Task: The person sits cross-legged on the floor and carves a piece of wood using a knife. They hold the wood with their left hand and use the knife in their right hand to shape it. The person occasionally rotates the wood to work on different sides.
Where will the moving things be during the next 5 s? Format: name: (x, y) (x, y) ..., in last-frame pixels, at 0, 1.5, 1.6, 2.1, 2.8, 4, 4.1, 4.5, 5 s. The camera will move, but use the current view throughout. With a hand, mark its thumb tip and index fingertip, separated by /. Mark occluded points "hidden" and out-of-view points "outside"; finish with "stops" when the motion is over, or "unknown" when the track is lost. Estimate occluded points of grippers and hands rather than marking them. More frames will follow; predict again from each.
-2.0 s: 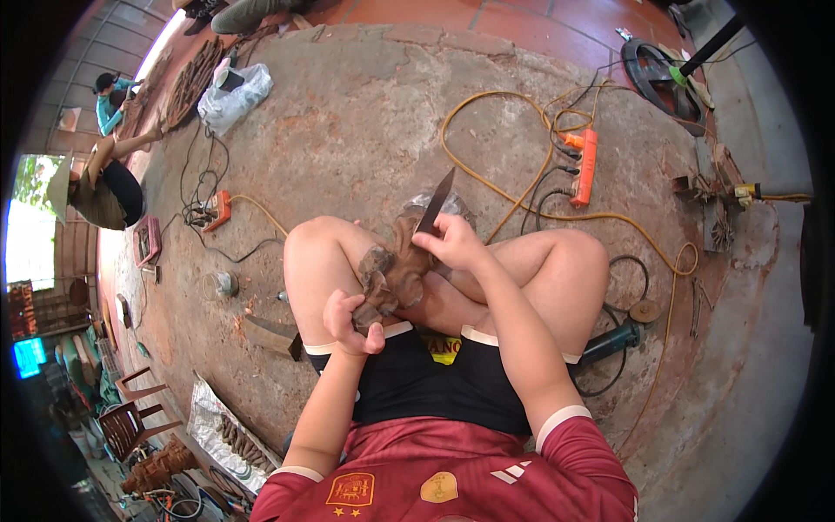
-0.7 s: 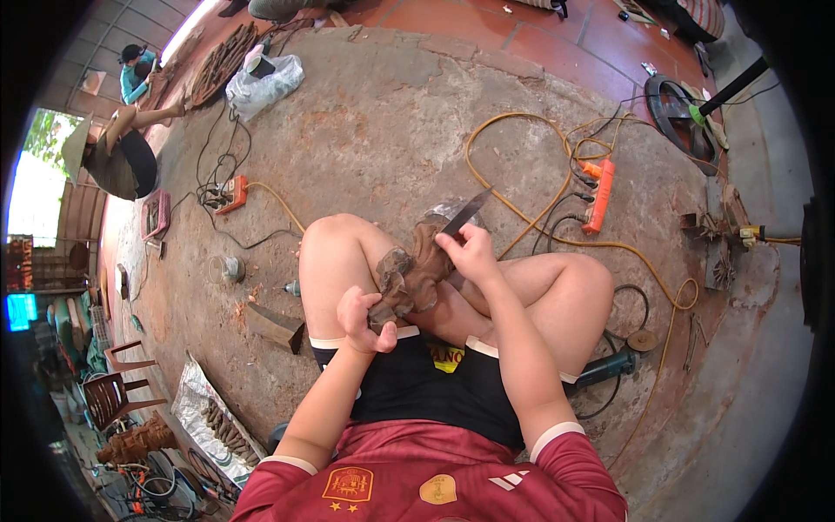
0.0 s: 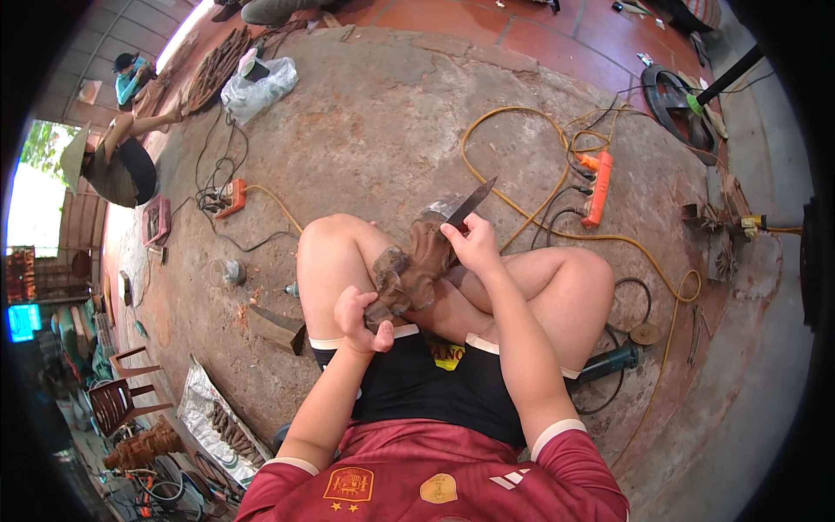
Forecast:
flat steel carving knife: (468, 206) (449, 226) (464, 211) (448, 221) (451, 218) (460, 203) (463, 203) (459, 214) (451, 208)
left hand: (390, 318)/(372, 297) (400, 333)/(388, 308) stops
right hand: (441, 231)/(446, 230) (439, 247)/(448, 247) (442, 239)/(453, 239) (435, 256)/(440, 250) (441, 247)/(444, 242) (447, 230)/(458, 229) (447, 230)/(457, 231) (446, 238)/(456, 238) (442, 236)/(449, 236)

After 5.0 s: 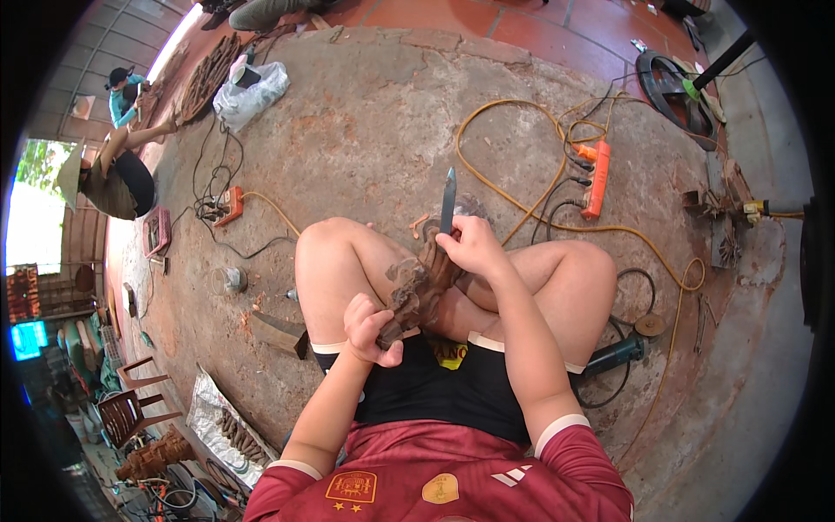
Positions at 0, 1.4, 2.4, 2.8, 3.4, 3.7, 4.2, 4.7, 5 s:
flat steel carving knife: (447, 206) (448, 203) (437, 218) (435, 213) (436, 213) (445, 206) (452, 199) (429, 218) (446, 201)
right hand: (440, 236)/(447, 235) (440, 231)/(448, 231) (430, 247)/(437, 248) (427, 247)/(440, 245) (427, 248)/(435, 246) (430, 242)/(438, 242) (435, 232)/(447, 234) (423, 253)/(431, 252) (429, 233)/(440, 236)

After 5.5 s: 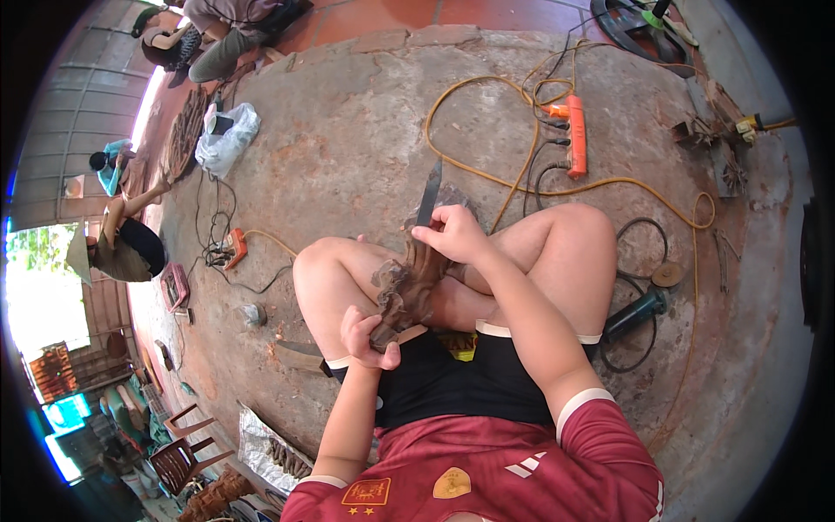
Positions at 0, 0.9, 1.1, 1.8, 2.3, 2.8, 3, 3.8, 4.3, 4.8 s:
flat steel carving knife: (428, 200) (433, 213) (426, 223) (435, 204) (443, 196) (433, 208) (426, 219) (438, 205) (426, 220) (436, 210)
right hand: (415, 233)/(427, 232) (420, 247)/(432, 247) (416, 254)/(422, 253) (422, 234)/(435, 233) (423, 226)/(433, 226) (419, 240)/(428, 239) (413, 253)/(423, 252) (420, 240)/(435, 244) (416, 252)/(425, 252) (421, 242)/(431, 244)

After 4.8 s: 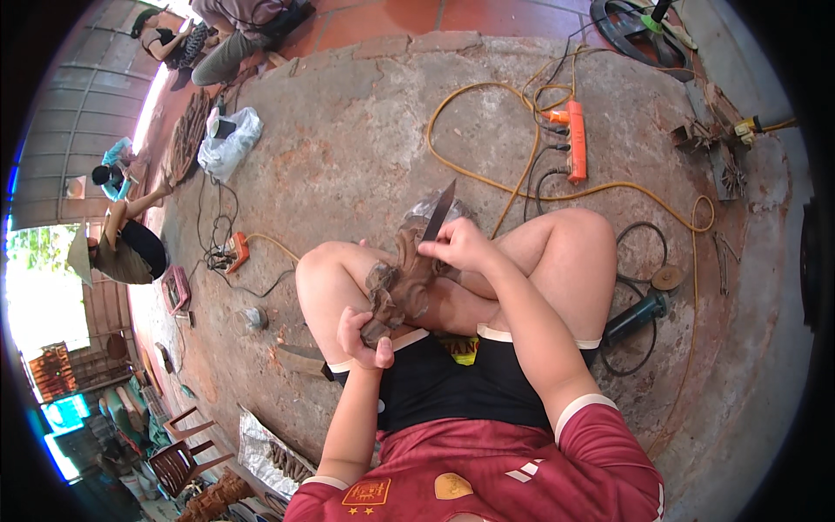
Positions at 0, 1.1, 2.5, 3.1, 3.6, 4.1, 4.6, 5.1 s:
carved brown wooden figure: (406, 277) (403, 274) (419, 281) stops
flat steel carving knife: (438, 215) (438, 218) (441, 199) (438, 209) (439, 202) stops
left hand: (388, 336)/(368, 316) (382, 333)/(364, 312) (405, 345)/(387, 325) stops

